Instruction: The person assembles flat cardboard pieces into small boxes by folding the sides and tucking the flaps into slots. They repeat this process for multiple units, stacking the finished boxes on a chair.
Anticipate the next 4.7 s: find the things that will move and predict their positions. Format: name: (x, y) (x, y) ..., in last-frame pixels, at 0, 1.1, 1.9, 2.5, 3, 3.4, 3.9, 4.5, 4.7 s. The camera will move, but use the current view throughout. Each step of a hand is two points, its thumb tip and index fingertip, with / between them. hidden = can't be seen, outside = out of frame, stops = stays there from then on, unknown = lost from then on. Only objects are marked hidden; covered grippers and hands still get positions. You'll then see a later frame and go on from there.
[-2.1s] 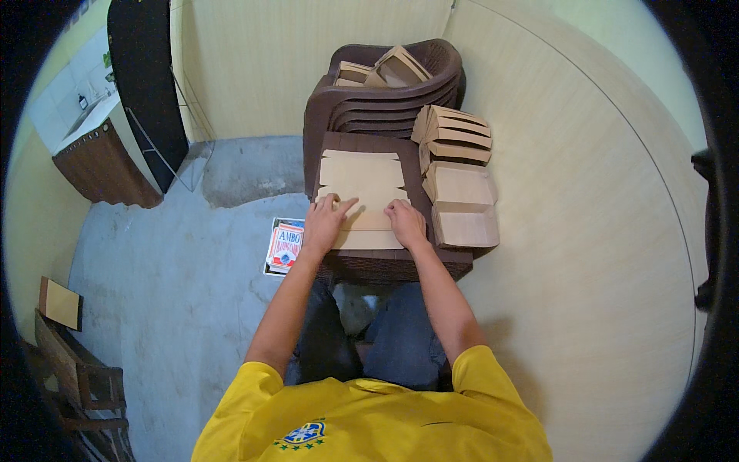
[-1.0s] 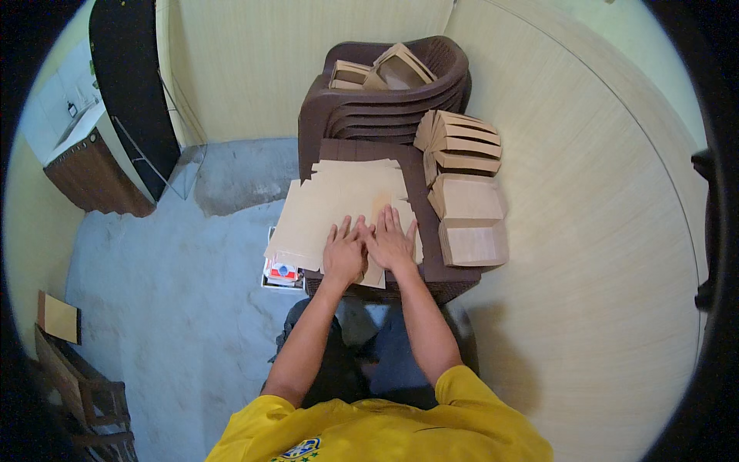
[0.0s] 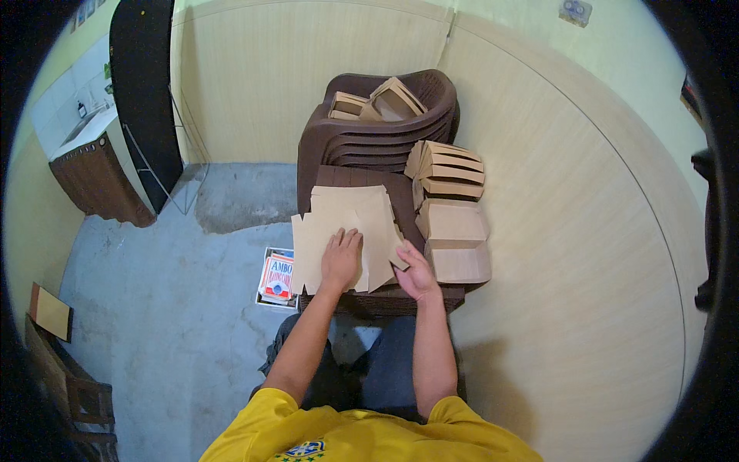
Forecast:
flat brown cardboard box blank: (343, 251) (332, 251) (338, 250) (358, 237) (325, 239) (322, 245) (325, 251) stops
left hand: (357, 248)/(358, 235) (345, 246)/(347, 229) (313, 227)/(307, 225) (352, 256)/(354, 238) (309, 244)/(312, 233) (343, 231)/(345, 217) (343, 242)/(345, 224) stops
right hand: (398, 247)/(391, 240) (333, 269)/(362, 244) (353, 294)/(365, 260) (388, 247)/(392, 235) (335, 283)/(349, 247) (330, 299)/(347, 255) (328, 255)/(356, 230) (343, 269)/(359, 244) (331, 222)/(348, 211)

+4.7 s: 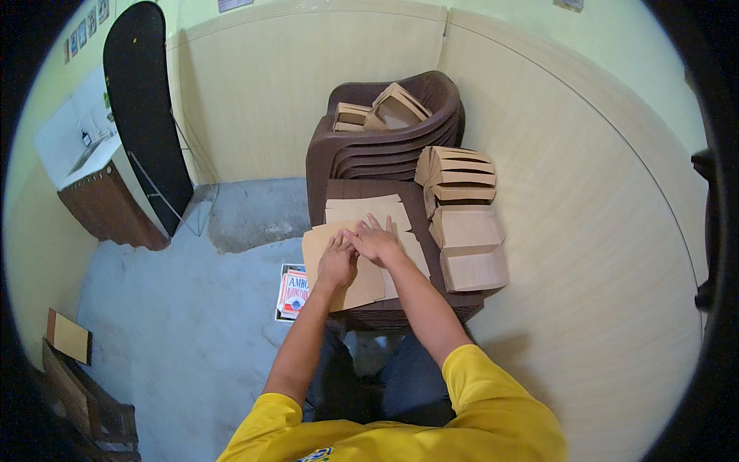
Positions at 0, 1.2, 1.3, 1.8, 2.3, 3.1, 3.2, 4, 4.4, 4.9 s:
flat brown cardboard box blank: (343, 266) (366, 268) (368, 265) (369, 241) (357, 228) (330, 251) (329, 251) (339, 250) (347, 246) (350, 247)
left hand: (355, 255)/(358, 237) (357, 307)/(345, 279) (366, 318)/(345, 277) (364, 282)/(360, 278) (362, 271)/(361, 268) (372, 281)/(373, 270) (372, 283)/(373, 269) (359, 286)/(360, 279) (371, 285)/(369, 267) (380, 281)/(387, 268)
right hand: (344, 237)/(360, 223) (404, 239)/(418, 228) (397, 259)/(408, 239) (382, 282)/(382, 276) (381, 270)/(390, 262) (362, 308)/(383, 280) (355, 301)/(384, 269) (382, 260)/(410, 236) (401, 268)/(407, 259) (388, 291)/(400, 264)

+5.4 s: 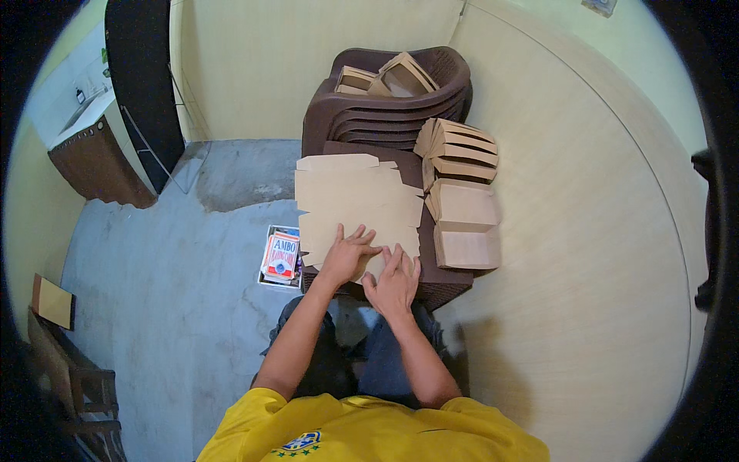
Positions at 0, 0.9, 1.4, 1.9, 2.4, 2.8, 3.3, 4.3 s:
left hand: (369, 258)/(380, 248) (387, 250)/(369, 212) (379, 245)/(370, 217) (377, 242)/(371, 218) (376, 242)/(371, 221) (374, 232)/(371, 212) (372, 234)/(373, 217) (367, 225)/(366, 204)
right hand: (368, 274)/(395, 245) (393, 218)/(397, 220) (363, 266)/(392, 235) (363, 234)/(388, 211) (370, 218)/(390, 207) (397, 217)/(404, 209) (382, 232)/(390, 213) (391, 199)/(415, 200)

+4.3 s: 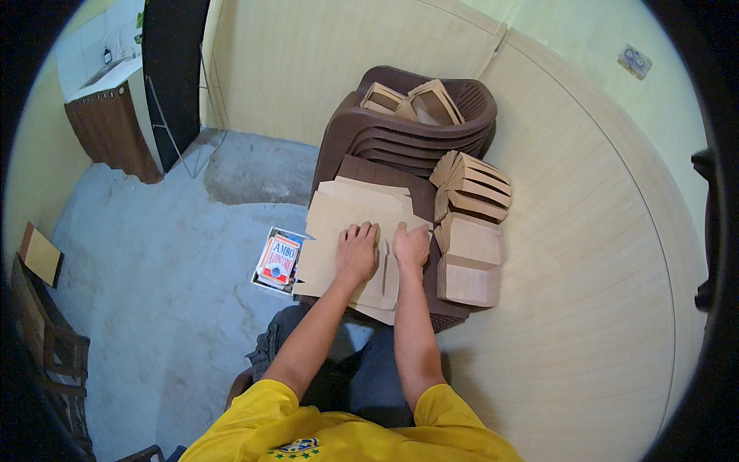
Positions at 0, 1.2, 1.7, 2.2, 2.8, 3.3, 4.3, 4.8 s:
flat brown cardboard box blank: (356, 247) (353, 250) (353, 256) (353, 261) (351, 264) (355, 258) (345, 242) (364, 244)
left hand: (374, 246)/(376, 225) (375, 241)/(374, 224) (375, 237)/(373, 223) (381, 238)/(381, 215) (382, 237)/(378, 212) (385, 239)/(374, 212) (381, 274)/(374, 258) (377, 259)/(382, 243)
right hand: (402, 224)/(424, 228) (390, 232)/(410, 219) (401, 207)/(411, 203) (395, 211)/(398, 204) (387, 214)/(400, 214) (416, 221)/(414, 223) (387, 269)/(397, 256) (378, 274)/(389, 255)

